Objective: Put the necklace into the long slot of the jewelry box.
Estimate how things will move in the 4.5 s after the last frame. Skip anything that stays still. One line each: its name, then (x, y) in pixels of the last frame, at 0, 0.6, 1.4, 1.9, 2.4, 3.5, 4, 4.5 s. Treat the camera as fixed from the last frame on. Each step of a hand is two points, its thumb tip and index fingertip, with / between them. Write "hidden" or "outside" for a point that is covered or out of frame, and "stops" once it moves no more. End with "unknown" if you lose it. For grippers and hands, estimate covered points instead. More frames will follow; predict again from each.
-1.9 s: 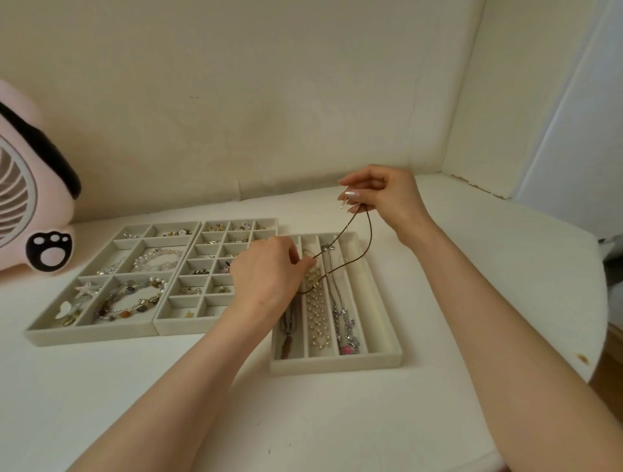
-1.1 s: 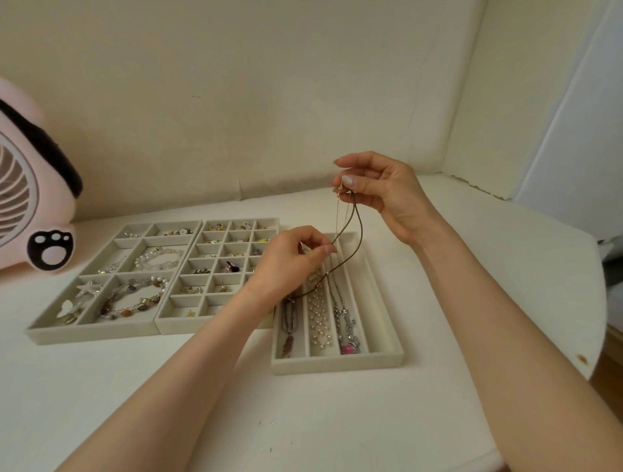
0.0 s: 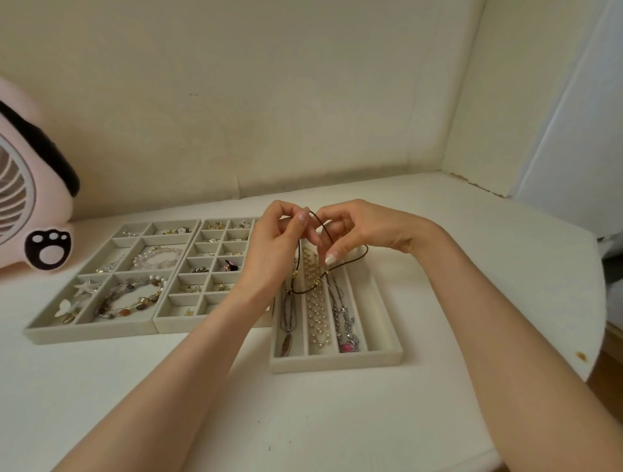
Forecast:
brown cord necklace with gold beads: (325, 257) (325, 259) (312, 245) (314, 245) (321, 230) (330, 192) (362, 191) (365, 190)
left hand: (305, 210)/(309, 218) (301, 210)/(299, 225) (321, 218)/(310, 200) (322, 218)/(309, 197) (291, 232)/(306, 231) (340, 245)/(347, 262) (354, 262)/(370, 276) (361, 286)/(374, 256)
right hand: (327, 263)/(309, 241) (334, 263)/(330, 257) (317, 209)/(323, 204) (321, 202)/(321, 196) (341, 172)/(344, 172) (336, 103)/(337, 101) (371, 98)/(373, 97) (365, 94)/(367, 95)

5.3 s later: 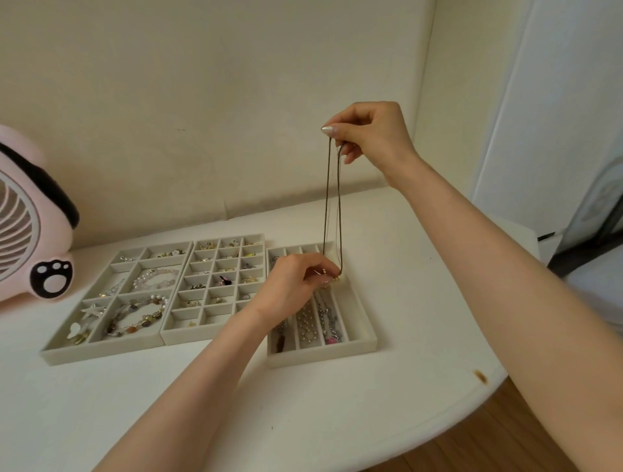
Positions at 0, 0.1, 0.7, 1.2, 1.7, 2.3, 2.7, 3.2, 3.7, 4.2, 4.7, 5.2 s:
brown cord necklace with gold beads: (333, 209) (331, 209) (342, 216) (344, 242) (338, 267) (336, 271) (339, 281) (340, 281) (343, 287) stops
left hand: (330, 276)/(339, 270) (340, 277)/(339, 272) (347, 279)/(353, 281) (326, 289)/(353, 291) (323, 299)/(357, 303) (326, 296)/(357, 310) (330, 301)/(361, 319) (329, 304)/(360, 319) (325, 296)/(356, 306) (322, 293)/(352, 299) (320, 291)/(350, 296) (331, 289)/(348, 288)
right hand: (326, 132)/(327, 131) (321, 130)/(322, 129) (335, 141)/(332, 137) (337, 177)/(335, 174) (324, 215)/(321, 211) (322, 215)/(320, 212) (322, 228)/(320, 224) (323, 230)/(319, 223) (324, 240)/(320, 235) (323, 243)/(319, 243) (346, 233)/(322, 241) (340, 237)/(321, 242)

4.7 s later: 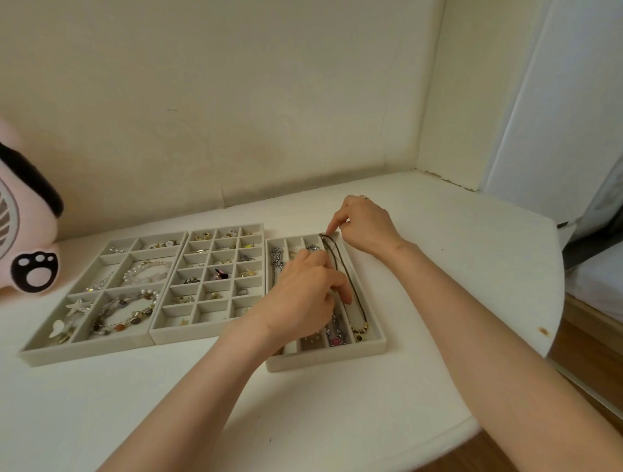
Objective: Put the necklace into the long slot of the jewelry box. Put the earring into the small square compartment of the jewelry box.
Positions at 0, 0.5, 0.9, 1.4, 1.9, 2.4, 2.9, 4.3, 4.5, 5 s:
brown cord necklace with gold beads: (349, 283) (350, 285) (346, 287) (347, 287) (318, 243) stops
jewelry tray with long slots: (321, 300) (321, 300) (321, 300) (321, 300) (321, 300) (321, 300) (320, 300) (296, 275) (297, 264) (298, 255)
jewelry tray with small square compartments: (214, 280) (214, 280) (214, 280) (214, 280) (214, 280) (214, 280) (214, 280) (210, 291) (212, 303) (224, 308)
left hand: (323, 286)/(356, 292) (335, 284)/(353, 283) (320, 265)/(300, 248) (320, 276)/(299, 278) (324, 277)/(307, 285) (323, 276)/(311, 280) (304, 253)/(292, 267) (234, 330)/(230, 329) (237, 342)/(233, 343) (194, 249)/(194, 248)
right hand: (352, 223)/(326, 232) (345, 227)/(325, 233) (354, 224)/(324, 229) (346, 229)/(323, 235) (312, 246)/(332, 248) (321, 247)/(328, 251) (318, 231)/(332, 241) (313, 313)/(310, 306) (312, 299)/(309, 292) (265, 244)/(264, 244)

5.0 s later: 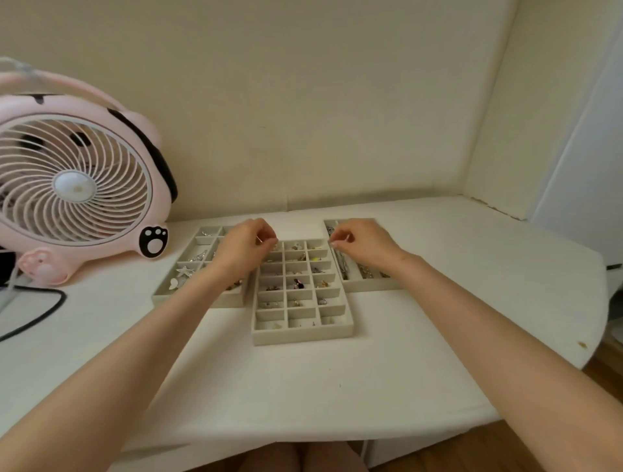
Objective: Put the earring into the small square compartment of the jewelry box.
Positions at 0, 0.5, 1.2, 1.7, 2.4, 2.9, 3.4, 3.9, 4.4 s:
jewelry tray with small square compartments: (299, 288) (301, 301) (312, 332) stops
small gold earring: hidden (263, 256) (263, 256) (257, 256) (275, 250) (278, 250) (281, 246) (271, 250) (273, 264)
left hand: (274, 240)/(273, 239) (265, 246)/(270, 243) (263, 247)/(265, 248) (260, 247)/(256, 246) (280, 273)/(275, 269) (272, 269)/(268, 263) (276, 271)/(271, 264) (282, 254)/(274, 254) (270, 259)/(267, 258)
right hand: (332, 242)/(330, 243) (318, 245)/(310, 246) (300, 256)/(293, 255) (273, 266)/(273, 266) (290, 257)/(289, 255) (291, 255)/(290, 253) (292, 250)/(290, 250) (278, 254)/(282, 253) (277, 259)/(279, 263)

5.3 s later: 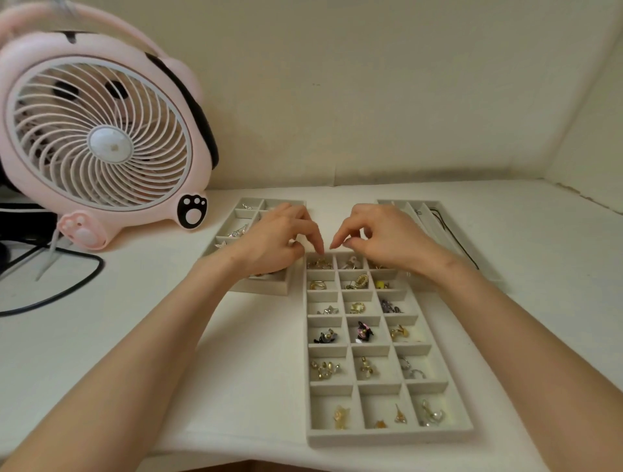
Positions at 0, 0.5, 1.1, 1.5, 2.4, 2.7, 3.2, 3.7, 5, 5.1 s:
left hand: (299, 245)/(326, 252) (313, 255)/(348, 260) (318, 255)/(340, 254) (315, 256)/(350, 261) (325, 251)/(338, 254) (329, 253)/(341, 261) (321, 254)/(342, 254) (337, 250)/(363, 251) (328, 239)/(362, 244) (327, 241)/(366, 244)
right hand: (345, 238)/(327, 245) (350, 258)/(349, 255) (353, 247)/(351, 251) (351, 257)/(346, 256) (345, 260)/(349, 256) (345, 259)/(343, 258) (368, 252)/(350, 264) (387, 243)/(369, 258) (384, 257)/(383, 261) (389, 253)/(381, 257)

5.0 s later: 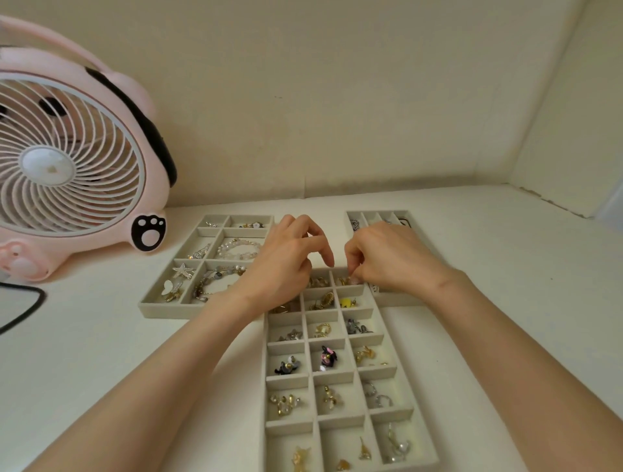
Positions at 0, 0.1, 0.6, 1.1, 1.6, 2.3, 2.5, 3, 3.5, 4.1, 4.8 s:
small gold hoop earring: (282, 308) (282, 308) (282, 308) (282, 308) (282, 308) (279, 307) (281, 307) (316, 270) (314, 268) (311, 271) (288, 306)
left hand: (293, 257)/(329, 260) (292, 259)/(332, 260) (303, 267)/(342, 267) (306, 255)/(334, 250) (302, 285)/(294, 270) (262, 262)/(265, 262) (259, 255)/(267, 258) (247, 293)/(285, 308) (252, 291)/(295, 305) (247, 294)/(282, 307) (249, 245)/(268, 241)
right hand: (351, 272)/(350, 277) (356, 269)/(348, 273) (374, 261)/(346, 273) (365, 260)/(343, 276) (324, 260)/(319, 259) (272, 300)/(275, 299) (273, 298)/(276, 298) (311, 272)/(319, 270) (311, 269)/(317, 267) (312, 269)/(307, 267) (290, 295)/(268, 287)

